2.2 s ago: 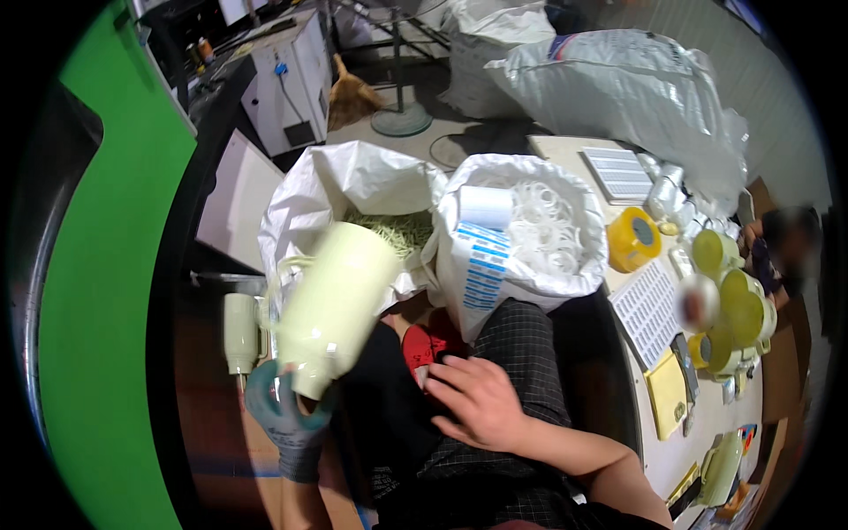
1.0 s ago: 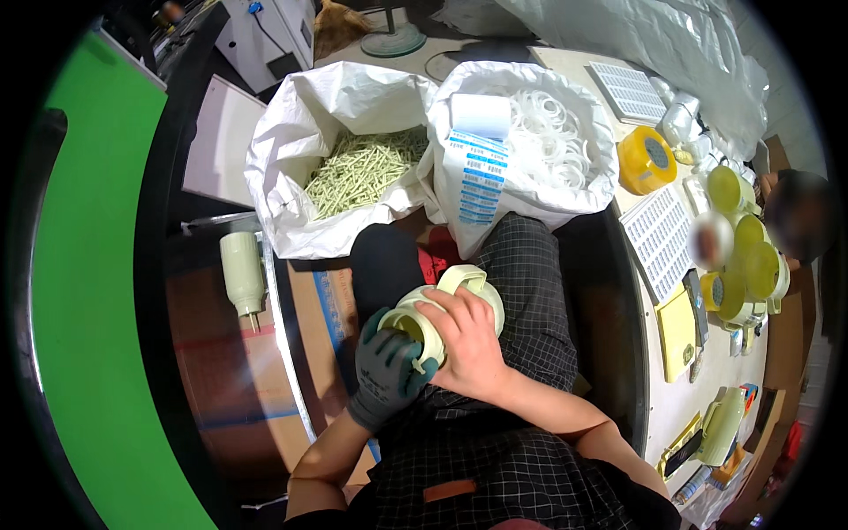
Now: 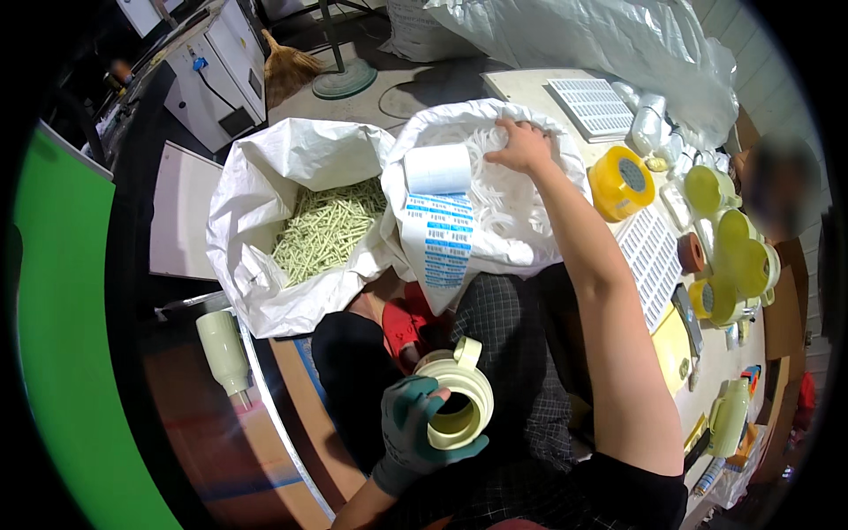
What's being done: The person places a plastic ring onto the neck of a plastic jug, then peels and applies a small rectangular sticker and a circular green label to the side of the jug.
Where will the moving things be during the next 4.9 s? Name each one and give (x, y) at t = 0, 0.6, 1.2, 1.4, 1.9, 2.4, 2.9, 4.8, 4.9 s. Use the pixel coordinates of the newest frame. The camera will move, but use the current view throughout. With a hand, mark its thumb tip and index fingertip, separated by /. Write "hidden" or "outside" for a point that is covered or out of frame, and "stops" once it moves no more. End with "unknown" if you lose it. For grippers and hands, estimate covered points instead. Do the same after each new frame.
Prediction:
pale green plastic jug: (450, 394) (456, 389) (459, 385) (455, 379) (443, 366) (440, 363) (439, 373) (463, 377) (462, 371)
translucent white plastic ring: hidden hidden (517, 220) (471, 290) (445, 389) (450, 385) (447, 394) hidden hidden
left hand: (481, 434)/(445, 391) (491, 424)/(468, 389) (490, 419)/(465, 384) (486, 414)/(450, 381) (460, 412)/(446, 392) (440, 397)/(434, 377) (427, 390)/(416, 383) (379, 303)/(374, 299) (373, 322)/(367, 316)
right hand: (488, 161)/(496, 124) (507, 217)/(490, 169) (509, 224)/(515, 222) (484, 317)/(489, 306) (473, 432)/(470, 399) (465, 423)/(471, 400) (459, 428)/(468, 407) (522, 446)/(540, 372) (517, 445)/(537, 372)

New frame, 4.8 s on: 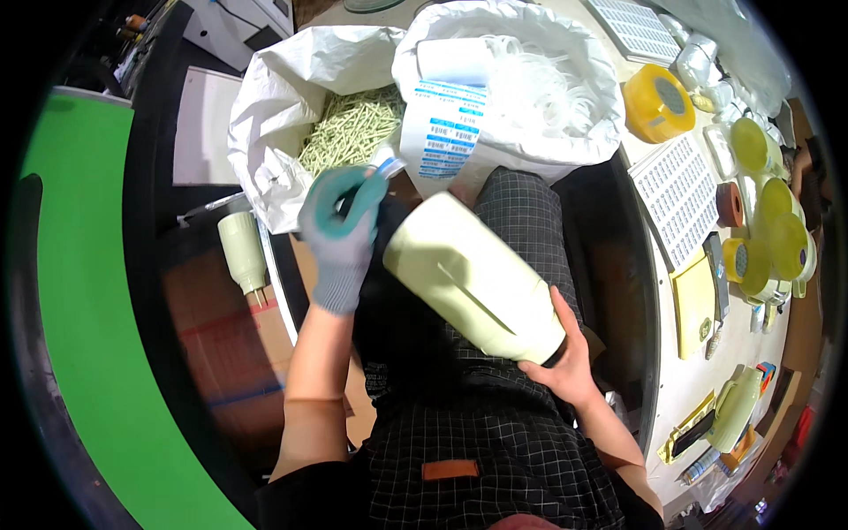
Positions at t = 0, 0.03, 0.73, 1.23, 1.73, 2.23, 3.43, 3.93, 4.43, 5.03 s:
pale green plastic jug: (473, 281) (474, 274) (462, 276) (465, 308) (441, 278) (440, 278) (440, 278) (459, 285) stops
small blue and white sticker: (388, 168) (383, 181) (385, 264) hidden hidden hidden hidden hidden hidden hidden
small rectangular logo sticker: hidden hidden hidden hidden hidden hidden (685, 148) (472, 273) stops
small metal blade tool: (713, 344) (713, 344) (713, 344) (713, 344) (713, 335) (724, 275) hidden (509, 288) stops
left hand: (377, 180)/(373, 176) (370, 199)/(365, 194) (380, 274)/(367, 262) (414, 336)/(412, 312) (462, 306)/(469, 273) (637, 269)/(655, 222) (633, 288)/(637, 248) (460, 320)/(454, 297) (458, 336)/(447, 311) (457, 334)/(459, 310)
right hand: (519, 366)/(551, 286) (514, 364)/(548, 286) (495, 356)/(521, 310) (468, 254)/(475, 221) (704, 318)/(717, 316) (711, 279)/(722, 269) (683, 172)/(684, 154) (495, 297)/(483, 273) stops

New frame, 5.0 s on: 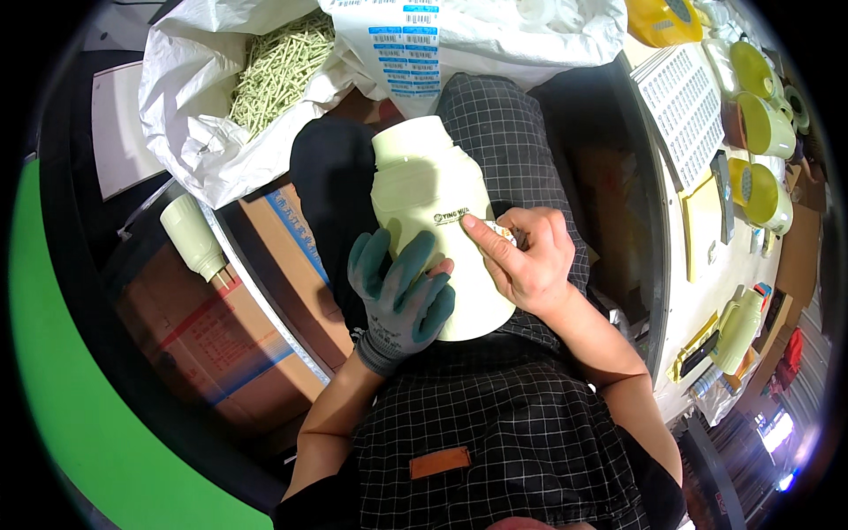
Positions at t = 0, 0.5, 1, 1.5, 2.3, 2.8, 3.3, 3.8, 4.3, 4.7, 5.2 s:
pale green plastic jug: (439, 231) (444, 231) (430, 249) (524, 232) (524, 232) (524, 232) (524, 232) (524, 232) (445, 245) (431, 241) (436, 231)
small blue and white sticker: hidden hidden hidden (483, 279) hidden hidden hidden hidden (500, 289) hidden hidden
round green label: (712, 253) (712, 253) (712, 253) (712, 253) (712, 253) (712, 251) (733, 272) (680, 228) (391, 237) (413, 242) (417, 241)
small metal blade tool: (501, 232) (509, 196) (487, 274) (720, 292) (726, 282) (723, 289) (720, 294) (745, 303) (561, 305) (466, 301) (436, 321)
left hand: (445, 286)/(444, 260) (444, 281)/(448, 245) (363, 139)/(358, 107) (466, 123)/(476, 71) (651, 282)/(677, 256) (653, 279)/(680, 255) unknown
right hand: (491, 238)/(465, 216) (514, 221)/(505, 188) (456, 273)/(448, 245) (683, 268)/(694, 257) (693, 268)/(700, 256) (696, 275)/(712, 261) (723, 280)/(722, 267) (664, 257)/(683, 242) (521, 256)/(523, 224) (482, 255)/(483, 222) (461, 295)/(447, 264)

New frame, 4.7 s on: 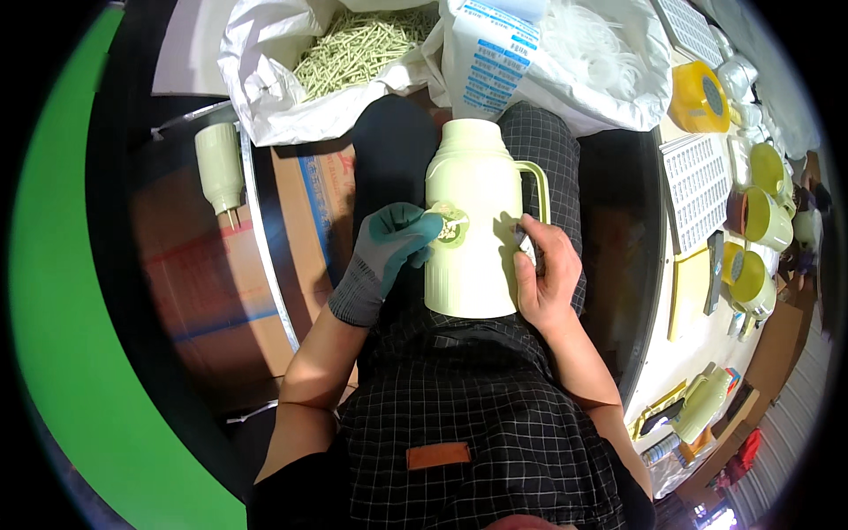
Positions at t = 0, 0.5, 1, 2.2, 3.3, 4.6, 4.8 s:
pale green plastic jug: (473, 223) (471, 223) (655, 232) (737, 362) stops
round green label: (448, 225) (447, 230) (704, 232) hidden hidden hidden hidden
small metal blade tool: (525, 244) (491, 269) hidden (667, 308) hidden hidden hidden
yellow backing sheet: (534, 325) (534, 325) (534, 325) (534, 325) (534, 325) (498, 304) (526, 299)
left hand: (431, 222)/(430, 224) (430, 234)/(411, 235) (400, 228)/(391, 233) (432, 247)/(420, 232) (406, 245)/(393, 230) (334, 254)/(323, 236) (327, 255)/(324, 240)
right hand: (510, 249)/(521, 219) (480, 282)/(482, 245) (673, 301)/(702, 306) (663, 309)/(676, 311) (613, 294)/(636, 295) (485, 308)/(486, 307) (516, 304)/(515, 300)

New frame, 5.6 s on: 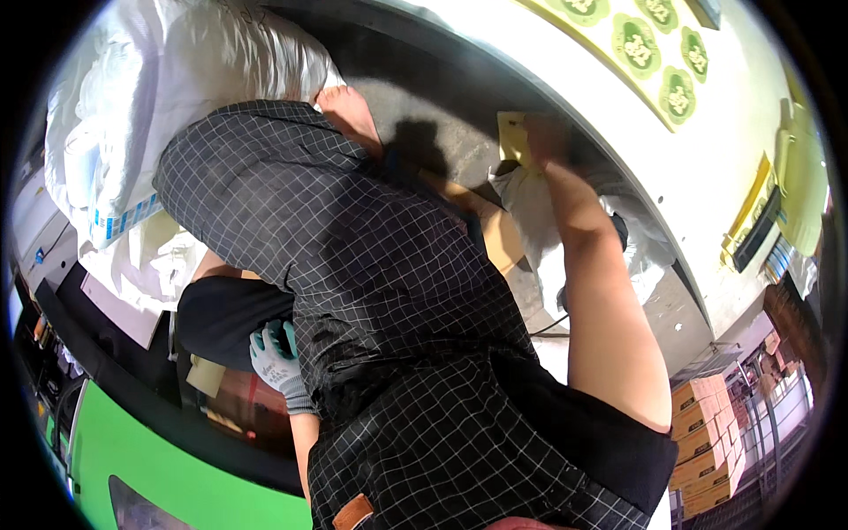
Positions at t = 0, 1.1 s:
left hand: (283, 328)/(267, 323) (284, 301)/(270, 294)
right hand: (531, 123)/(529, 117) (602, 79)/(603, 67)

